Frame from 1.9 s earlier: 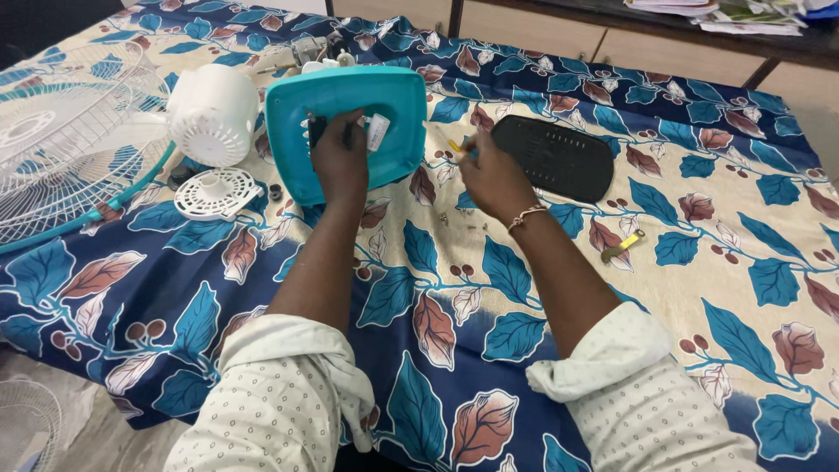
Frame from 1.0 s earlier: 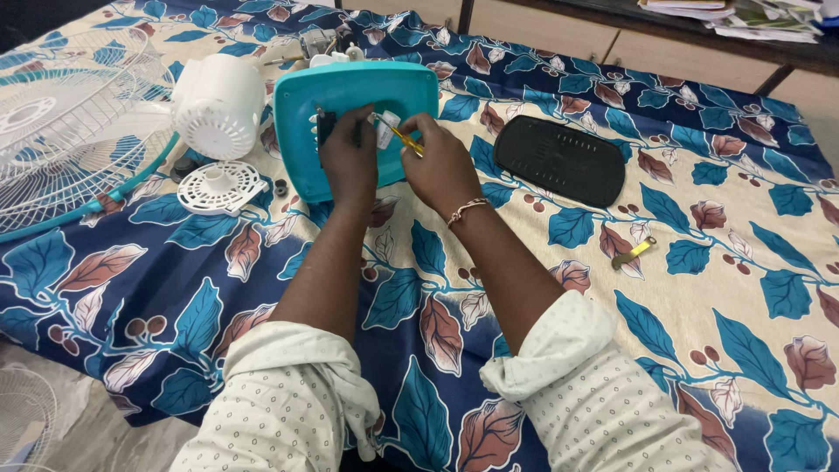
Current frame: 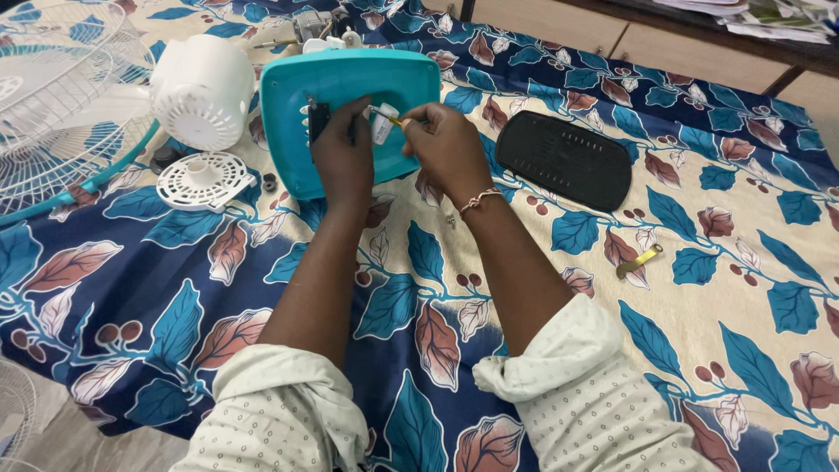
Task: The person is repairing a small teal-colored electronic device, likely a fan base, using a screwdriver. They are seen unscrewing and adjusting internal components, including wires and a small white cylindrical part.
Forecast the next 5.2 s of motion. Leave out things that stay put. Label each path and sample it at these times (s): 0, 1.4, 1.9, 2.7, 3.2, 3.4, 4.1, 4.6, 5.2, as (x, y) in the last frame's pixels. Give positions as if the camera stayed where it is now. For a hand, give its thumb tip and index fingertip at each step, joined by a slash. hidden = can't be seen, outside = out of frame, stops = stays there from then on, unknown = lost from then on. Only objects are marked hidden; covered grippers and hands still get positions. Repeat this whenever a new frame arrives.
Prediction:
yellow-handled screwdriver: (397, 122) (390, 121) (390, 121) (393, 125) (392, 131) (396, 129) (393, 132) (389, 130) (399, 147)
right hand: (407, 123)/(404, 123) (397, 122)/(406, 138) (390, 123)/(406, 140) (388, 131)/(402, 124) (388, 126)/(381, 137) (396, 134)/(403, 125) (389, 130)/(401, 124) (390, 131)/(389, 142) (386, 139)/(393, 140)

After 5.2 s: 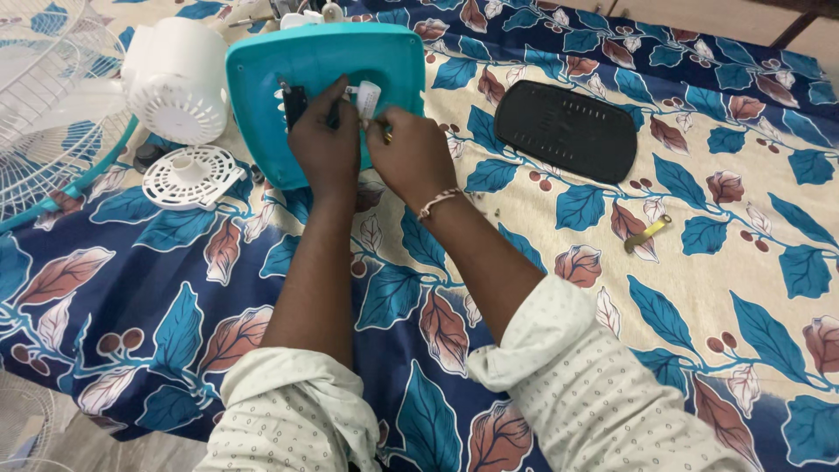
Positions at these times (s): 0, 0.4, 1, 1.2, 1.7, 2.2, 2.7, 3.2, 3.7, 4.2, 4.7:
yellow-handled screwdriver: (384, 131) (395, 135) (398, 147) (397, 140) (391, 124) (388, 130) (383, 116) (382, 118) (375, 115) (367, 109) (365, 116)
right hand: (370, 124)/(378, 124) (397, 143)/(405, 134) (391, 152)/(397, 131) (390, 148)/(399, 123) (383, 129)/(388, 105) (380, 134)/(384, 114) (382, 118)/(384, 124) (380, 124)/(392, 116) (384, 115)/(387, 119) (377, 123)/(383, 119) (370, 124)/(378, 111)

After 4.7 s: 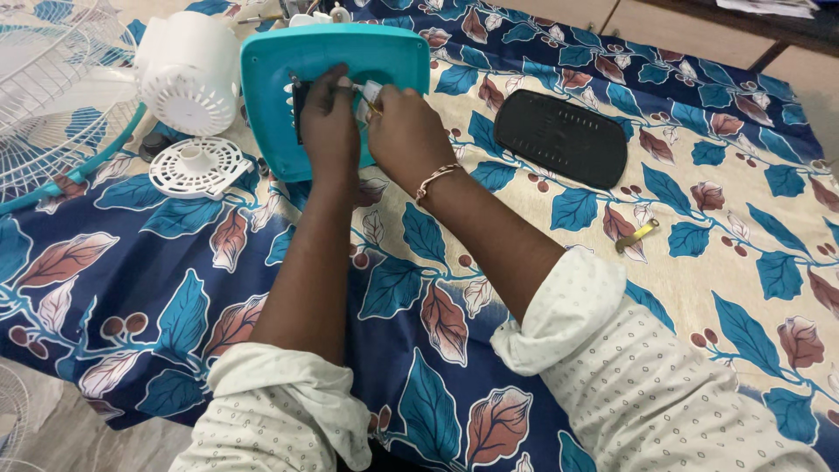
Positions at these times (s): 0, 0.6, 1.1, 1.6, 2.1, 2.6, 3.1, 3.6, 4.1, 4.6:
yellow-handled screwdriver: (371, 106) (369, 104) (376, 101) (378, 108) (380, 105) (373, 103) (374, 102) (382, 112) (375, 101) (385, 92)
small white plastic clamp: (346, 83) hidden hidden hidden hidden (352, 200) stops
left hand: (345, 79)/(344, 63) (349, 94)/(349, 67) (353, 108)/(356, 87) (352, 92)/(354, 95) (350, 87)/(352, 97) (349, 82)/(352, 89) (344, 78)/(345, 92) (349, 86)/(349, 93) (349, 87)/(349, 98) (353, 79)/(263, 24)
right hand: (376, 114)/(383, 102) (381, 107)/(383, 103) (381, 107)/(386, 104) (381, 116)/(387, 102) (381, 111)/(387, 102) (375, 107)/(384, 110) (373, 107)/(384, 106) (368, 108)/(387, 104) (382, 105)/(378, 120) (386, 104)/(394, 95)

